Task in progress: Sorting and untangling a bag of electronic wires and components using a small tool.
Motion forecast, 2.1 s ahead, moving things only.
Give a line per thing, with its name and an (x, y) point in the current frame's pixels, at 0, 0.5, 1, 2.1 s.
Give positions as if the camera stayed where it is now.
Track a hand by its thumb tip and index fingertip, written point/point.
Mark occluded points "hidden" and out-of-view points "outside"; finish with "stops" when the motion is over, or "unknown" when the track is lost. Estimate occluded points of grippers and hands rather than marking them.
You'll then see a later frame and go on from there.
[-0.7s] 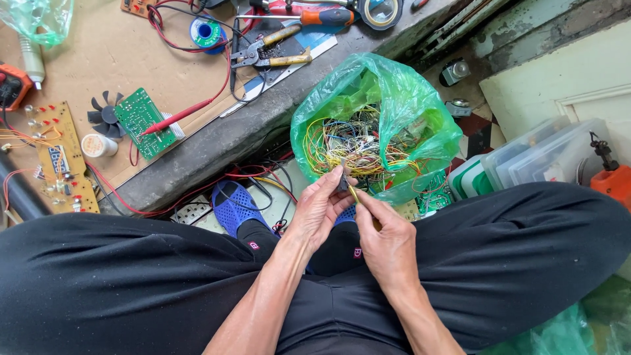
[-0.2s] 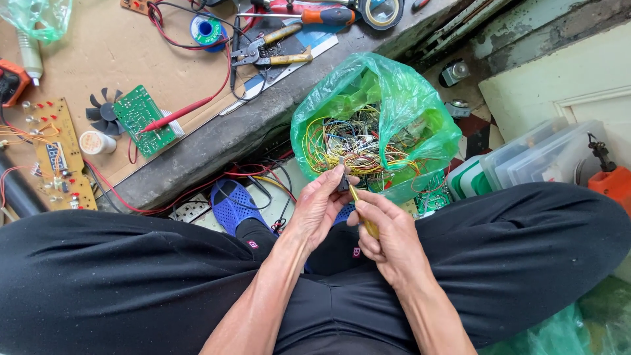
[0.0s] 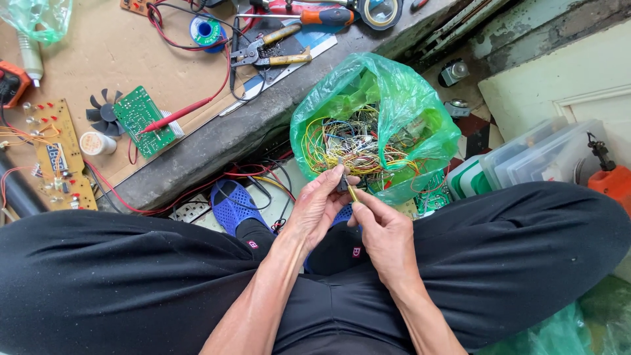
small yellow-handled screwdriver: (360, 207) (357, 205) (359, 214) (372, 175)
left hand: (341, 168)/(348, 168) (340, 169)/(346, 169) (337, 169)/(344, 168) (328, 173)/(334, 166)
right hand: (359, 206)/(353, 190) (356, 206)/(349, 191) (357, 202)/(349, 194) (350, 170)/(350, 185)

